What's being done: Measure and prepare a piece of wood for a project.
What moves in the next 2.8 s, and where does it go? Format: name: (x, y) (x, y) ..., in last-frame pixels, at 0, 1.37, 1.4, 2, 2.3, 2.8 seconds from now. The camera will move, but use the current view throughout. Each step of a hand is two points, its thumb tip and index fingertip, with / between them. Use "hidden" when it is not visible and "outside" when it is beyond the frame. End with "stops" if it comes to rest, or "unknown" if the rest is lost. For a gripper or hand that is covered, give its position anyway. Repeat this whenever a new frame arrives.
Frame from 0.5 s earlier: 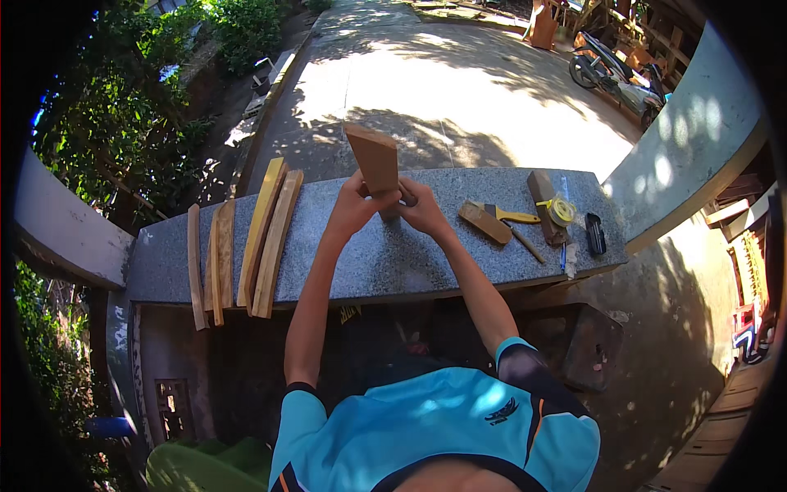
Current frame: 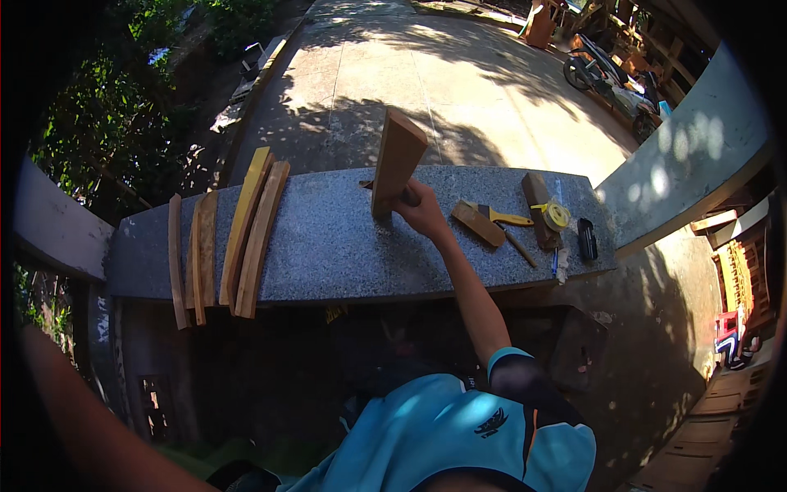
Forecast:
wide brown wooden plank: (395, 162) (376, 175) (375, 175) (355, 158) (358, 156) (337, 167)
dark metal hand file: (401, 193) (396, 196) (396, 196) (389, 195) (385, 195) (379, 195)
right hand: (389, 204)/(388, 183) (390, 206)/(386, 178) (388, 207)/(385, 178) (360, 176)/(357, 146) (365, 188)/(357, 154) (371, 222)/(360, 180)

